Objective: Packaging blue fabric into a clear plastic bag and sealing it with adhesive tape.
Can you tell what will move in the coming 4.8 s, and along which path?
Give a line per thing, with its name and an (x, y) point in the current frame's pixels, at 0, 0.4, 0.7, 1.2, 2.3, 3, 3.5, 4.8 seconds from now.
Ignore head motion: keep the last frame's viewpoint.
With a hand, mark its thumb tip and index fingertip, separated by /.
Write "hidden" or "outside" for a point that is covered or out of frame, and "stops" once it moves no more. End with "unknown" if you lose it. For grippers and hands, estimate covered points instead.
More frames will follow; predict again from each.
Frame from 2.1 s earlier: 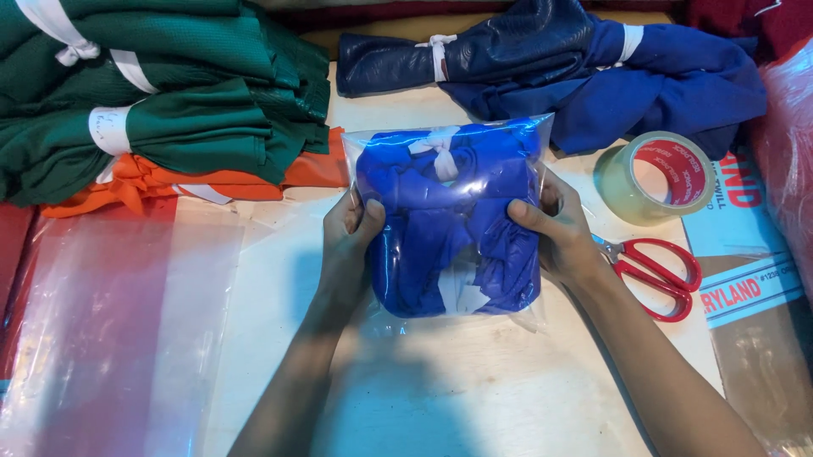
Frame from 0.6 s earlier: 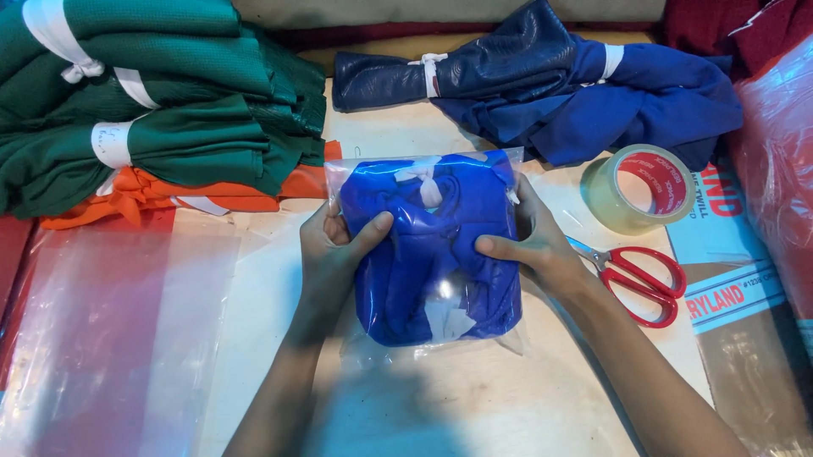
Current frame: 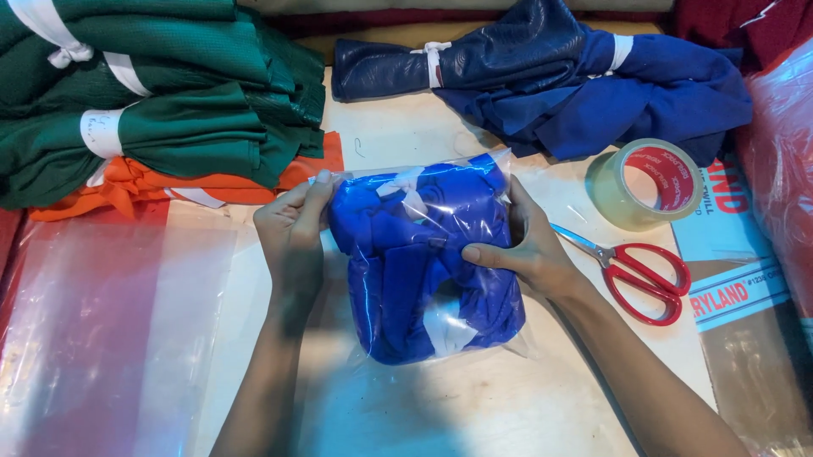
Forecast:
blue fabric in clear plastic bag: (429, 258) (440, 246) (456, 218) (454, 220) (477, 234) (449, 202) (444, 204) (447, 251)
left hand: (334, 163)/(348, 208) (319, 174)/(356, 158) (438, 242)/(388, 164) (425, 222)/(372, 164) (420, 229)/(363, 188) (406, 215)/(401, 187) (404, 221)/(394, 172) (415, 253)/(398, 188)
right hand: (469, 254)/(478, 171) (477, 230)/(491, 153) (492, 198)/(502, 163) (512, 223)/(500, 153) (493, 220)/(469, 201) (485, 226)/(507, 166) (478, 216)/(503, 151) (559, 146)/(514, 162)

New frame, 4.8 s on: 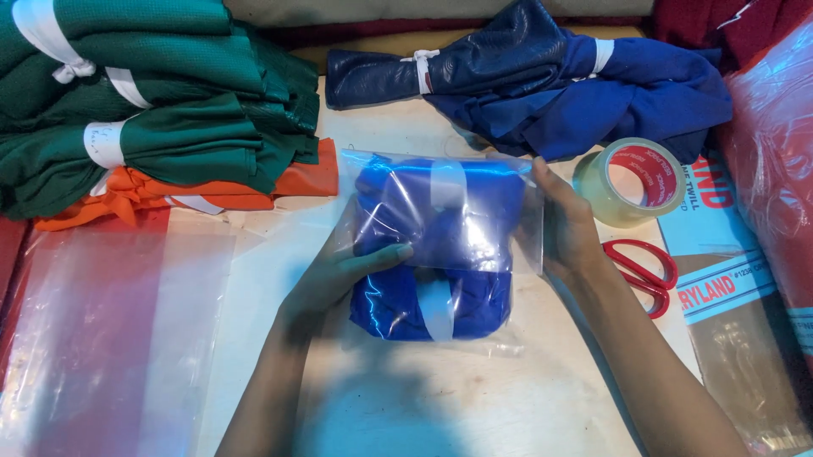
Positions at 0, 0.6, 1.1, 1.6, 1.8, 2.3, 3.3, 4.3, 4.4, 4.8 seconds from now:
blue fabric in clear plastic bag: (436, 249) (441, 253) (436, 268) (434, 279) (434, 279) (435, 280) (445, 220) (377, 177) (400, 179) (453, 201)
left hand: (405, 251)/(389, 190) (412, 259)/(383, 172) (340, 197)/(364, 194) (349, 226)/(352, 222) (368, 222)/(363, 232) (307, 191)/(345, 206) (463, 336)/(433, 208) (270, 206)/(321, 156) (308, 226)/(361, 175) (289, 205)/(379, 172)
right hand: (537, 146)/(497, 163) (485, 207)/(479, 191) (472, 217)/(471, 199) (470, 213)/(456, 199) (471, 212)/(455, 199) (481, 227)/(463, 174) (491, 199)/(510, 140) (494, 222)/(449, 188) (471, 220)/(453, 196) (518, 186)/(495, 170)

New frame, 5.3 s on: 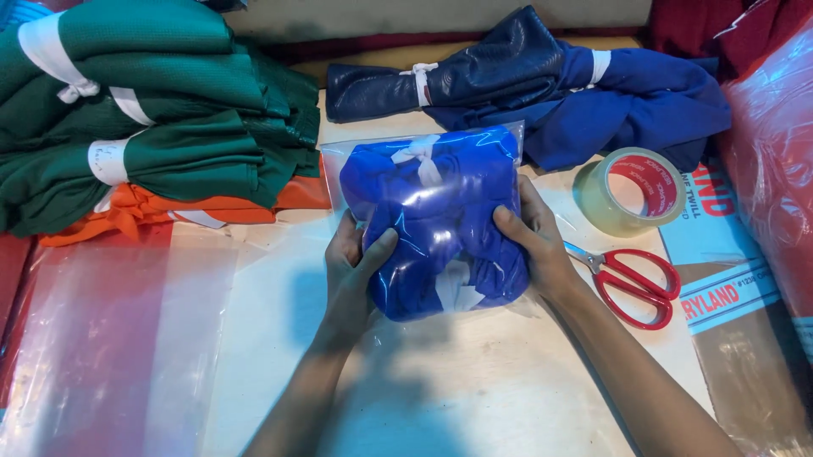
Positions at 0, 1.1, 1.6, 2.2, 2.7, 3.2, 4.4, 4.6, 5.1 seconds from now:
blue fabric in clear plastic bag: (436, 223) (439, 227) (440, 238) (439, 239) (439, 243) (438, 240) (447, 204) (439, 203) (430, 209)
left hand: (392, 231)/(380, 186) (401, 235)/(378, 195) (384, 222)/(383, 201) (325, 207)/(361, 238) (310, 210)/(346, 246) (419, 249)/(386, 197) (465, 308)/(416, 206) (466, 278)/(462, 220) (427, 304)/(408, 225)
right hand: (496, 207)/(485, 174) (493, 229)/(492, 167) (484, 215)/(486, 183) (484, 212)/(482, 189) (479, 219)/(480, 194) (480, 210)/(480, 186) (488, 208)/(496, 171) (547, 182)/(492, 165) (471, 254)/(451, 202)

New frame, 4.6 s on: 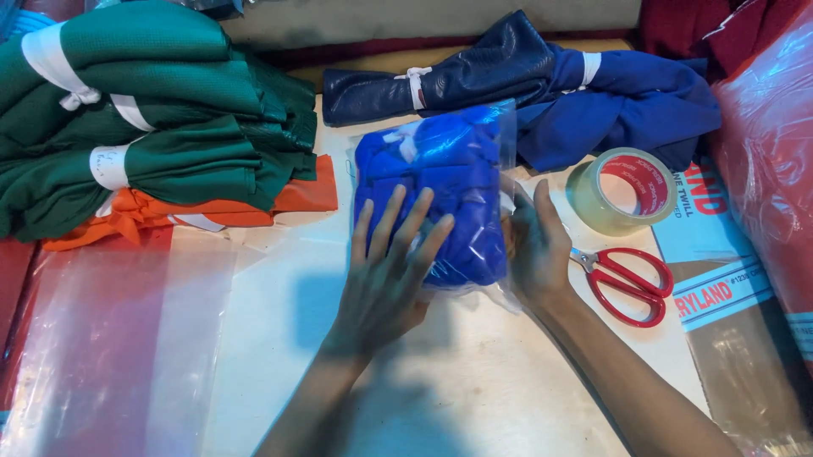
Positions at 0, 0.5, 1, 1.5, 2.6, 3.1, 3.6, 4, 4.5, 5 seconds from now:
blue fabric in clear plastic bag: (432, 203) (423, 208) (427, 228) (420, 234) (415, 252) (418, 250) (413, 256) stops
roll of clear adhesive tape: (622, 190) (622, 190) (622, 190) (622, 190) (622, 190) (622, 190) (608, 173) (425, 138) (415, 150) (424, 152)
left hand: (459, 276)/(453, 219) (419, 302)/(401, 225) (308, 205)/(331, 239) (401, 268)/(393, 236) (439, 185)/(442, 170) (439, 159)/(454, 177) (442, 177)/(456, 187) (410, 182)/(408, 144) (426, 207)/(418, 174) (428, 198)/(423, 164)
right hand: (536, 182)/(484, 165) (462, 253)/(442, 202) (445, 269)/(438, 237) (437, 328)/(418, 238) (434, 333)/(421, 264) (497, 208)/(504, 186) (597, 171)/(626, 127) (450, 182)/(463, 138) (438, 197)/(439, 173) (445, 195)/(430, 164)

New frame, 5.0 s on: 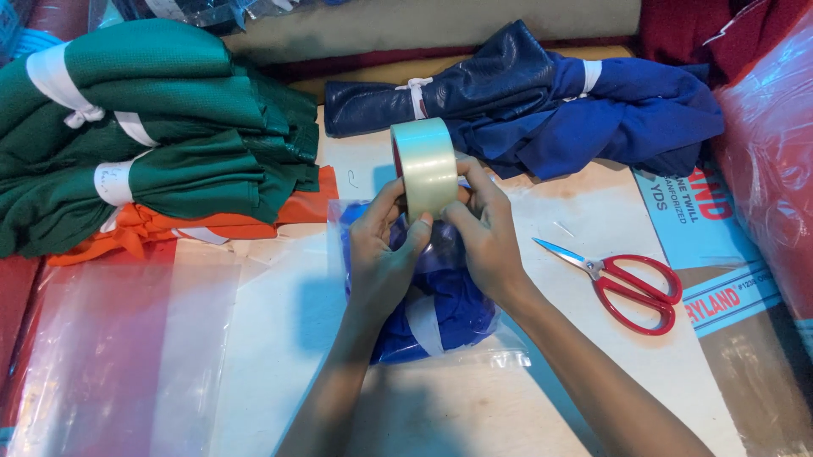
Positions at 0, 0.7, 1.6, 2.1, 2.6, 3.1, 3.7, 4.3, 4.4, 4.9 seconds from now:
left hand: (430, 213)/(424, 178) (432, 217)/(423, 176) (434, 218)/(412, 159) (435, 225)/(421, 170) (443, 225)/(432, 178) (441, 223)/(434, 183) (444, 218)/(437, 185) (445, 220)/(437, 179) (444, 222)/(436, 180) (441, 224)/(437, 185)
right hand: (447, 208)/(431, 178) (445, 214)/(430, 206) (448, 207)/(434, 207) (447, 216)/(435, 209) (448, 218)/(435, 212) (449, 220)/(439, 218) (448, 214)/(438, 214) (453, 218)/(436, 205) stops

